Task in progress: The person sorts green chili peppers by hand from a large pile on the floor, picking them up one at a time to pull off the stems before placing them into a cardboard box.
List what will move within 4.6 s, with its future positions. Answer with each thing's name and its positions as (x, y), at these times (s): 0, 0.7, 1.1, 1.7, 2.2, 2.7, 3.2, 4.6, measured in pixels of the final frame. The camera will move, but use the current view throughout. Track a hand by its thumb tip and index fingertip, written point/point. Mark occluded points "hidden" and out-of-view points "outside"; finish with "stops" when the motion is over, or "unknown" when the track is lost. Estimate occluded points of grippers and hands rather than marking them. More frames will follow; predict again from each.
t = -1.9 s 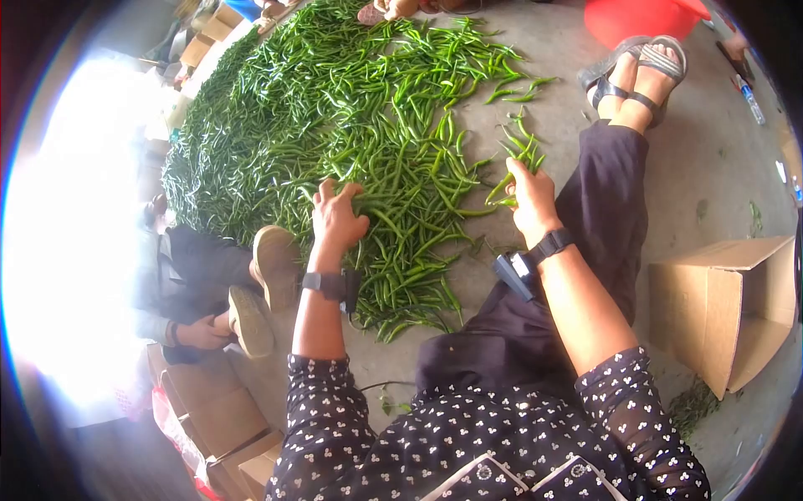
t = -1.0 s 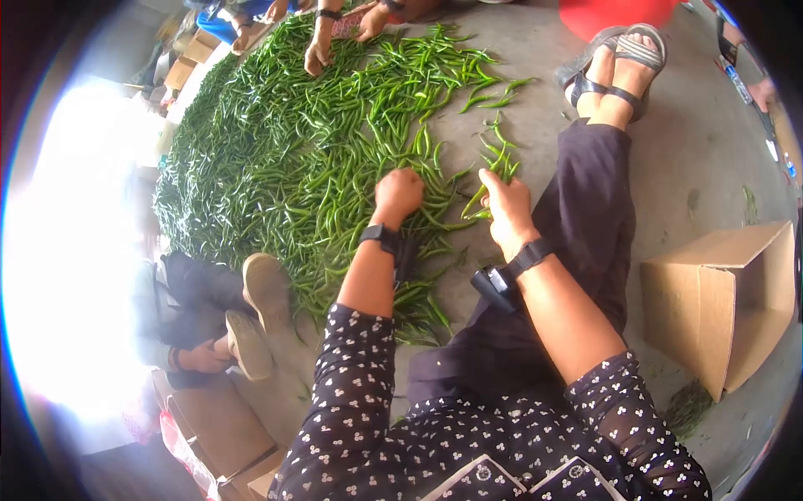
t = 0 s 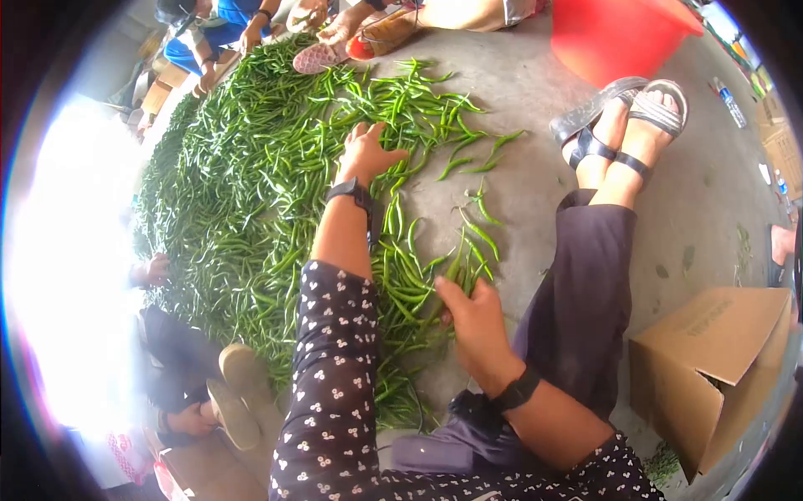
bunch of green chili peppers: (464, 273) (482, 269) (478, 281) (480, 284) (476, 275) (479, 277) (482, 279) (462, 303)
left hand: (404, 155)/(379, 124) (389, 244)/(387, 225) (304, 313)/(307, 288) (388, 246)/(384, 236) (403, 225)/(398, 222) (602, 318)/(641, 268) (353, 311)/(329, 277) (395, 358)/(373, 323)
right hand: (439, 279)/(441, 284) (460, 273)/(465, 277) (463, 278)/(467, 278) (466, 282)/(466, 285) (460, 276)/(459, 276) (482, 273)/(459, 277) (467, 277)/(470, 285) (454, 285)/(456, 292)

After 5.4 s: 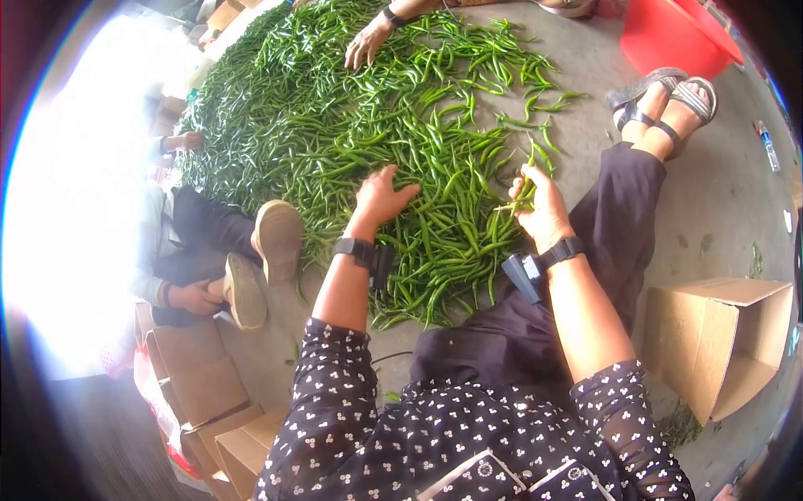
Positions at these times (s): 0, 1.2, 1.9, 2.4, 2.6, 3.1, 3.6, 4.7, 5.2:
left hand: (416, 186)/(397, 163) (397, 224)/(376, 188) (377, 243)/(369, 216) (409, 278)/(402, 242) (401, 300)/(404, 268) (438, 286)/(441, 256) (362, 178)/(343, 129) (491, 208)/(506, 179) (385, 156)/(376, 151)

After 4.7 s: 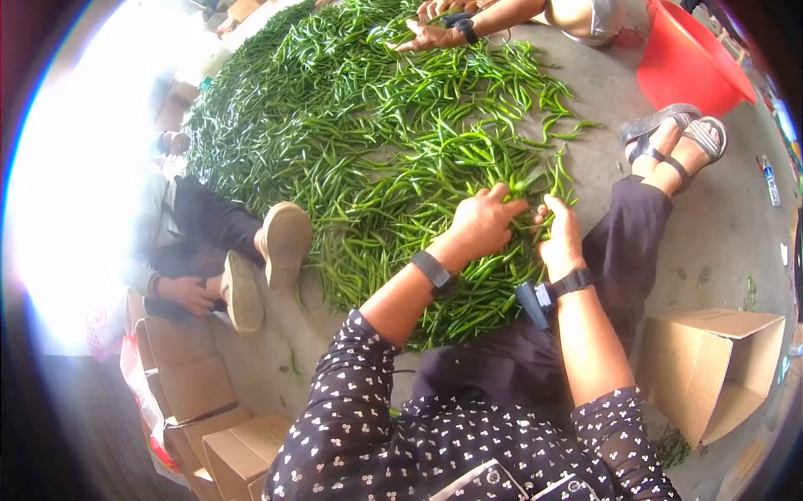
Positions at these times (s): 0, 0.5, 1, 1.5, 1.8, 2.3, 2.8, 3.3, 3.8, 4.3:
bunch of green chili peppers: (553, 200) (551, 207) (546, 204) (550, 206) (563, 201) (563, 202) (558, 204) (554, 207) (548, 217) (547, 217)
left hand: (506, 233)/(523, 205) (402, 169)/(392, 163) (393, 165)/(387, 155) (399, 168)/(391, 166) (454, 154)/(446, 146) (521, 153)/(519, 139) (479, 178)/(473, 169) (512, 225)/(516, 212) (517, 235)/(523, 237) (515, 227)/(524, 236)
right hand: (547, 195)/(546, 200) (548, 195)/(548, 198) (543, 193)/(543, 195) (544, 194)/(545, 198) (554, 197)/(554, 200) (553, 197)/(555, 200) (547, 196)/(548, 199) (542, 199)/(543, 202) (532, 216)/(533, 218) (533, 210)/(535, 212)

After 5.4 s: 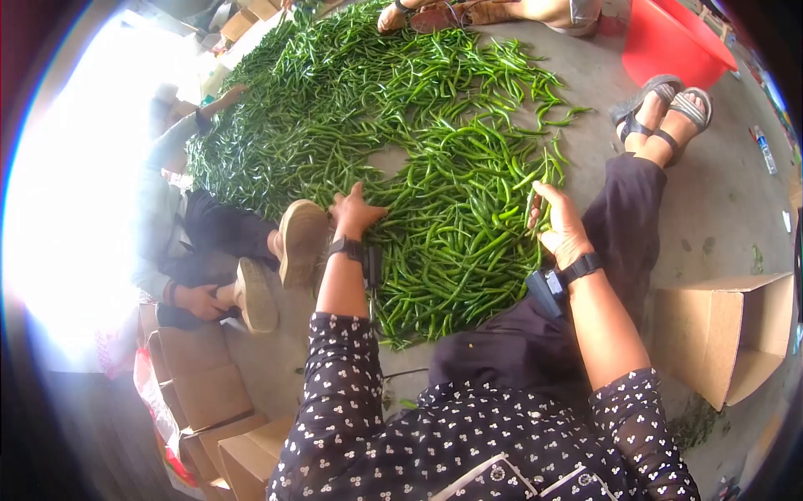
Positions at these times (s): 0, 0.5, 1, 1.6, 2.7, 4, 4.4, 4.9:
left hand: (384, 213)/(356, 183) (385, 225)/(383, 198) (432, 215)/(434, 193) (398, 178)/(396, 179) (372, 180)/(354, 164) (470, 194)/(470, 173) (451, 242)/(459, 214) (384, 176)/(381, 176)

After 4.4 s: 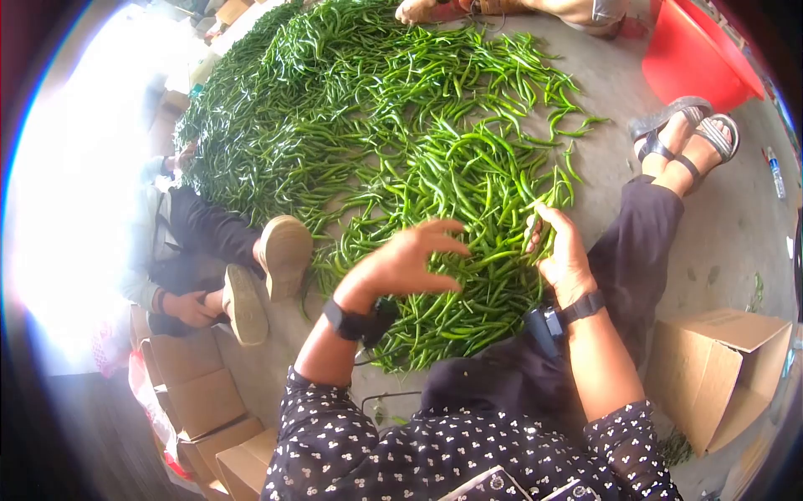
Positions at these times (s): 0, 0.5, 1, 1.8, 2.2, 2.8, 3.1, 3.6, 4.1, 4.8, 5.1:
bunch of green chili peppers: (543, 223) (547, 228) (551, 231) (555, 235) (546, 216) (539, 208) (542, 212) (546, 217) (550, 225) stops
handful of green chili peppers: hidden hidden hidden hidden hidden hidden (441, 119) (451, 230) hidden hidden hidden
left hand: (451, 280)/(462, 248) (378, 185)/(376, 184) (348, 240)/(347, 237) (389, 188)/(380, 181) (440, 114)/(418, 85) (442, 112)/(418, 82) (443, 132)/(435, 106) (432, 240)/(447, 207) (399, 212)/(394, 184) (381, 251)/(375, 224) (366, 261)/(371, 241)

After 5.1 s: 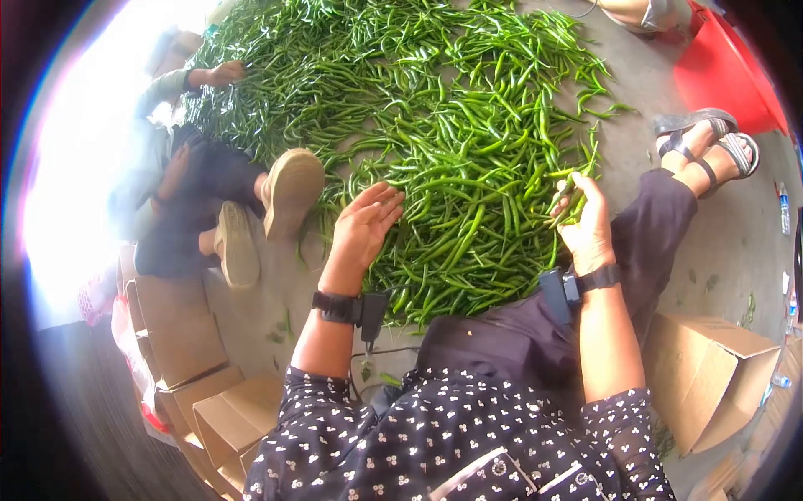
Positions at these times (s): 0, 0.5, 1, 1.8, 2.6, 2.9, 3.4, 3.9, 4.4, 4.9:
bunch of green chili peppers: (573, 195) (574, 195) (574, 194) (573, 192) (567, 178) (568, 185) (578, 193) stops
single green chili pepper: hidden (399, 222) (401, 204) hidden hidden hidden hidden hidden hidden hidden
handful of green chili peppers: hidden hidden hidden hidden (426, 85) (454, 130) hidden hidden hidden hidden
left hand: (378, 203)/(385, 183) (398, 222)/(403, 214) (390, 192)/(402, 184) (436, 110)/(439, 104) (421, 96)/(414, 73) (437, 133)/(436, 111) (424, 191)/(430, 172) (375, 207)/(385, 203) (254, 285)/(249, 282) (413, 98)/(401, 78)
right hand: (577, 172)/(575, 177) (579, 174)/(574, 179) (580, 174)/(575, 178) (578, 172)/(572, 174) (570, 160)/(562, 164) (572, 164)/(566, 170) (580, 173)/(576, 176) stops

